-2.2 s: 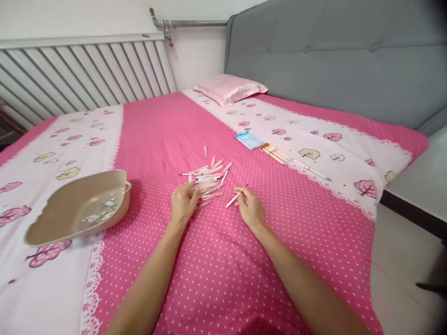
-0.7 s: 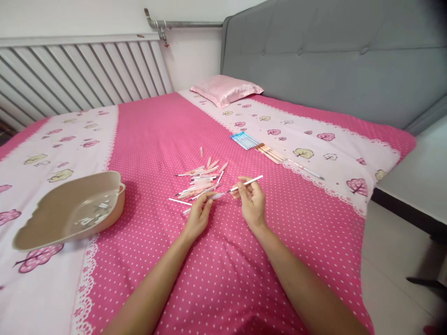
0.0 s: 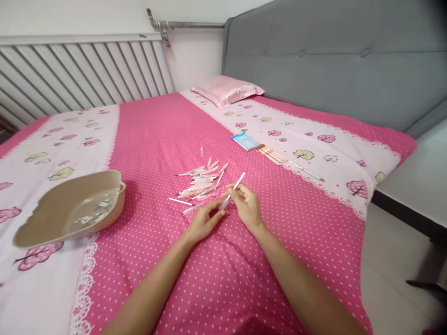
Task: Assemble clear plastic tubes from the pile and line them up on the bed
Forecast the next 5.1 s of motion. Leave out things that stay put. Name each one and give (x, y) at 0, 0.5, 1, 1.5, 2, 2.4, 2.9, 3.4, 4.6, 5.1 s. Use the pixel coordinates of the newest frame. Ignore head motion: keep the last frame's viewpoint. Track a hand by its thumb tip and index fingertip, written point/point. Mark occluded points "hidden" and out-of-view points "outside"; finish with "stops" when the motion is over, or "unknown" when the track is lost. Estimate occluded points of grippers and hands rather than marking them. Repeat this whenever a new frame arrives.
white pen refill: (235, 187) (208, 188) (191, 199) (209, 206) (211, 197) (217, 198) (224, 199) (221, 201) stops
translucent pen grip section: (225, 204) (206, 197) (185, 204) (204, 210) (206, 204) (209, 206) (214, 208) (214, 208) (213, 213) (215, 212)
clear plastic pen tube: (193, 208) (195, 208) (196, 208) (219, 210) (227, 200) (242, 183) (241, 183) (233, 189) stops
left hand: (226, 212)/(230, 203) (205, 202)/(211, 201) (197, 213)/(195, 209) (222, 214)/(223, 213) (218, 206)/(218, 196) unknown
right hand: (231, 189)/(227, 188) (232, 189)/(235, 177) (228, 195)/(228, 189) (218, 197)/(214, 210) (225, 196)/(226, 191) (239, 182)/(249, 168) (238, 183)/(247, 167) (229, 190)/(232, 178) (221, 199)/(219, 189) (221, 199)/(222, 195)

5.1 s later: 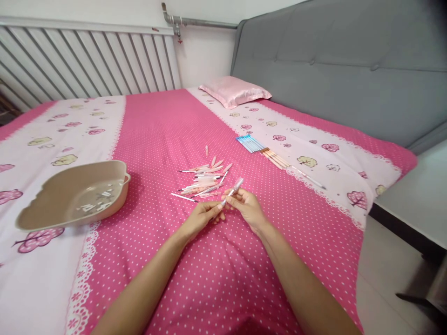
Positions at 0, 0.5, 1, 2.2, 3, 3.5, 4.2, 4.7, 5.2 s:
translucent pen grip section: (219, 209) (221, 207) (218, 211) (220, 216) stops
right hand: (226, 197)/(226, 193) (224, 200)/(228, 197) (231, 192)/(227, 181) (230, 196)/(226, 185) (230, 195)/(225, 183) (227, 198)/(226, 188) (227, 198)/(226, 185) (228, 198)/(224, 185) (227, 200)/(224, 188)

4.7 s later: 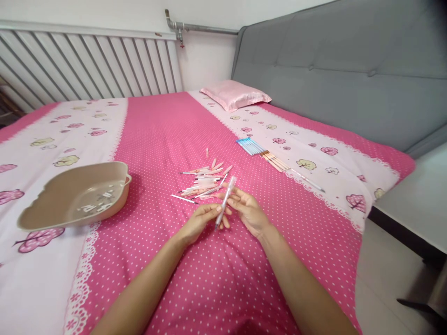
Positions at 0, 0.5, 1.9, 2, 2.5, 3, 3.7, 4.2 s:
white pen refill: (225, 203) (226, 204) (227, 206) (227, 205) (223, 200) (203, 189) (216, 180) (288, 175)
translucent pen grip section: (219, 220) (222, 220) (223, 225) (224, 223) (223, 217) (213, 200) (226, 191) (297, 186)
clear plastic pen tube: (230, 187) (230, 188) (230, 189) (230, 189) (222, 185) (193, 180) (208, 170) (280, 165)
left hand: (224, 207)/(232, 215) (227, 210)/(231, 220) (227, 212)/(234, 220) (228, 214)/(232, 220) (228, 210)/(226, 213) (216, 196)/(215, 197) (224, 204)/(222, 198) (225, 209)/(223, 207)
right hand: (228, 199)/(224, 187) (227, 202)/(224, 190) (229, 203)/(223, 191) (228, 204)/(223, 192) (224, 203)/(222, 191) (218, 208)/(218, 206) (229, 194)/(229, 198) (298, 187)/(296, 190)

